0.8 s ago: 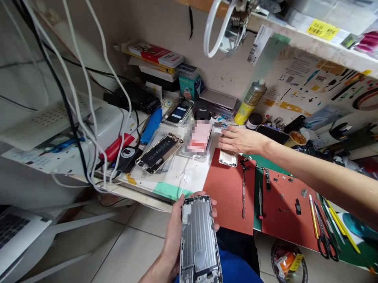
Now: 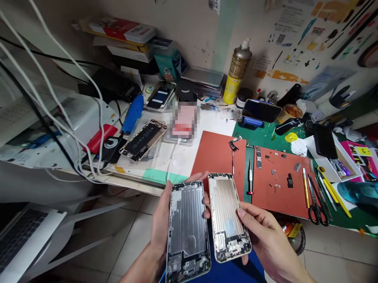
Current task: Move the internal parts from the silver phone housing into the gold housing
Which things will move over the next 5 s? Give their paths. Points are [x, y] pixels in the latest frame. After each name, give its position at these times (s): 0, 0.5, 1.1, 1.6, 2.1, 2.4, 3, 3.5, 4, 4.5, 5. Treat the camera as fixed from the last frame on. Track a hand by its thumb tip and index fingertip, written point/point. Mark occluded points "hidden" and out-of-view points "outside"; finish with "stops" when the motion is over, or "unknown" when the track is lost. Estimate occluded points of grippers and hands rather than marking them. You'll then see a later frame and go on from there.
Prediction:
silver phone housing: [188, 229] [188, 227] [189, 218] [185, 214] [186, 218] [186, 219] [212, 205] [225, 206] [226, 214] [213, 142] [212, 103]
gold phone housing: [228, 215] [233, 216] [225, 187] [217, 172] [215, 168] [211, 171] [215, 169] stops
left hand: [176, 179]/[203, 174] [175, 178]/[198, 172] [164, 174]/[195, 169] [162, 175]/[189, 168] [168, 174]/[193, 172] [168, 173]/[193, 174] [183, 185]/[205, 168] [219, 228]/[228, 189] [225, 236]/[236, 195] [219, 152]/[205, 135] [226, 113]/[220, 107]
right hand: [237, 209]/[224, 209] [243, 206]/[227, 213] [234, 188]/[231, 186] [227, 169]/[225, 181] [227, 174]/[224, 175] [217, 196]/[221, 210] [211, 236]/[222, 195] [238, 214]/[229, 187] [231, 223]/[227, 193] [247, 199]/[256, 181] unknown

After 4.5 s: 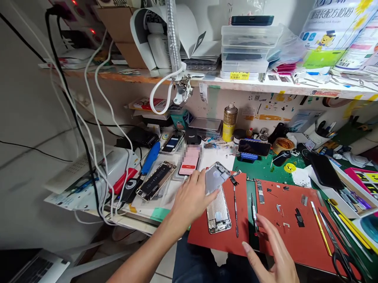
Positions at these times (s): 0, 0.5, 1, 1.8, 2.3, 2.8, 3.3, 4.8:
silver phone housing: [215, 178] [214, 142] [213, 145] [215, 150] stops
gold phone housing: [218, 211] [218, 211] [218, 211] [219, 219] [218, 221] [208, 219] [210, 221] [221, 223]
red-capped precision screwdriver: [254, 213] [254, 213] [254, 213] [254, 208] [257, 236] [252, 225] [246, 217] [262, 241]
left hand: [220, 188]/[208, 173] [226, 150]/[221, 145] [225, 162]/[222, 154] [207, 214]/[224, 209] [204, 217]/[220, 209] [194, 228]/[205, 203] [192, 231]/[205, 209] [205, 237]/[207, 212]

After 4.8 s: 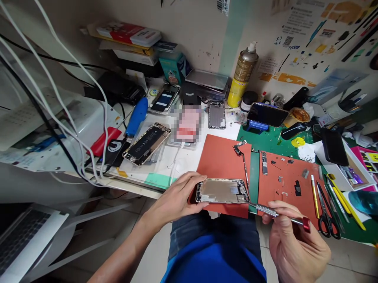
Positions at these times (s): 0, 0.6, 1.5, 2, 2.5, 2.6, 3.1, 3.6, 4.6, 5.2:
silver phone housing: [217, 116] [217, 116] [216, 110] [217, 113] [217, 162] [217, 166] [218, 164] [219, 164] [218, 111] [217, 115]
red-capped precision screwdriver: [276, 214] [278, 210] [282, 227] [278, 229] [274, 230] [272, 230] [272, 226] [273, 227] [296, 232] [327, 207]
left hand: [205, 202]/[208, 180] [206, 210]/[210, 181] [225, 122]/[219, 115] [227, 123]/[217, 117] [210, 178]/[209, 162] [209, 182]/[210, 164] [207, 178]/[209, 157] [208, 177]/[208, 157] [225, 122]/[218, 114] [211, 179]/[223, 165]
right hand: [276, 214]/[279, 214] [288, 204]/[283, 206] [288, 216]/[278, 213] unknown

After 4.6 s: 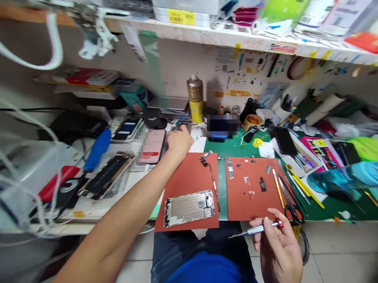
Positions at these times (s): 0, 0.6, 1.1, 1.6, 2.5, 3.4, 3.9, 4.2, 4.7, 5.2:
gold phone housing: [189, 208] [189, 207] [187, 209] [191, 211] [184, 235] [177, 207] [185, 216] [198, 224] [199, 227] [201, 225]
red-capped precision screwdriver: [258, 229] [285, 196] [272, 190] [274, 198] stops
black flex cable assembly: [205, 160] [205, 160] [205, 160] [205, 160] [205, 160] [206, 159] [191, 215] [181, 226] [182, 222] [183, 214]
left hand: [190, 138]/[182, 132] [175, 198]/[184, 181] [177, 223]/[175, 195] [180, 224]/[174, 198] [161, 221]/[188, 219] [172, 223]/[173, 194] [167, 203]/[171, 198] [182, 208]/[183, 198] [177, 212]/[188, 201] [186, 216]/[191, 202]
right hand: [265, 217]/[268, 211] [287, 204]/[288, 202] [272, 196]/[270, 192] [251, 209]/[250, 206] [198, 214]/[198, 232] [212, 166]/[210, 167] [206, 232]/[199, 231] [195, 242]/[189, 241] [194, 237]/[187, 236] [192, 236]/[186, 232]

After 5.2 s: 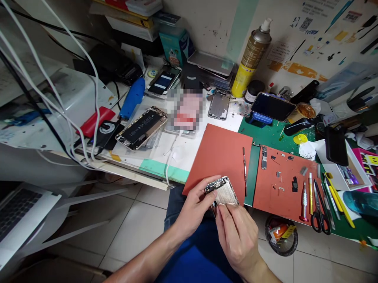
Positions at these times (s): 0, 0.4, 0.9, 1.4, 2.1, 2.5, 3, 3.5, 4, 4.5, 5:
gold phone housing: [225, 201] [223, 213] [226, 232] [226, 233] [224, 233] [225, 234] [225, 233] [225, 232] [224, 234] stops
black flex cable assembly: [215, 187] [215, 189] [222, 201] stops
left hand: [218, 189]/[220, 177] [220, 191]/[221, 179] [227, 207]/[230, 194] [227, 207]/[231, 195] [227, 206]/[230, 196] [228, 204]/[231, 197] [228, 200]/[231, 196] [228, 202]/[231, 195] [230, 203]/[231, 197] [227, 201]/[229, 196] [227, 201]/[229, 198]
right hand: [221, 209]/[219, 205] [235, 206]/[230, 198] [237, 205]/[229, 197] [239, 204]/[230, 198] [237, 206]/[232, 199] [238, 207]/[233, 200] [238, 206]/[232, 199] [239, 205]/[231, 195] [237, 204]/[235, 196] [238, 205]/[233, 199] [237, 205]/[232, 199]

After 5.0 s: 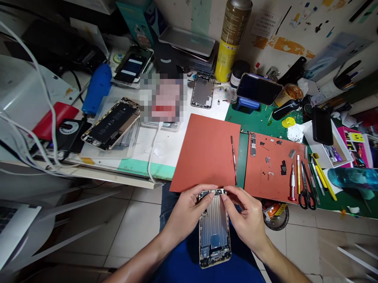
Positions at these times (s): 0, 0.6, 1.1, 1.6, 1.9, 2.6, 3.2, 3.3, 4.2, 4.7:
gold phone housing: [214, 228] [215, 224] [214, 224] [215, 224] [214, 224] [216, 225] [217, 227] [217, 228] [217, 226] [218, 220]
left hand: [216, 193]/[219, 189] [216, 193]/[219, 189] [216, 193]/[220, 188] [216, 192]/[219, 187] [216, 191]/[219, 188] [218, 192]/[220, 188] [217, 193]/[219, 189] [217, 193]/[219, 189] [216, 193]/[218, 189] [217, 198]/[214, 182]

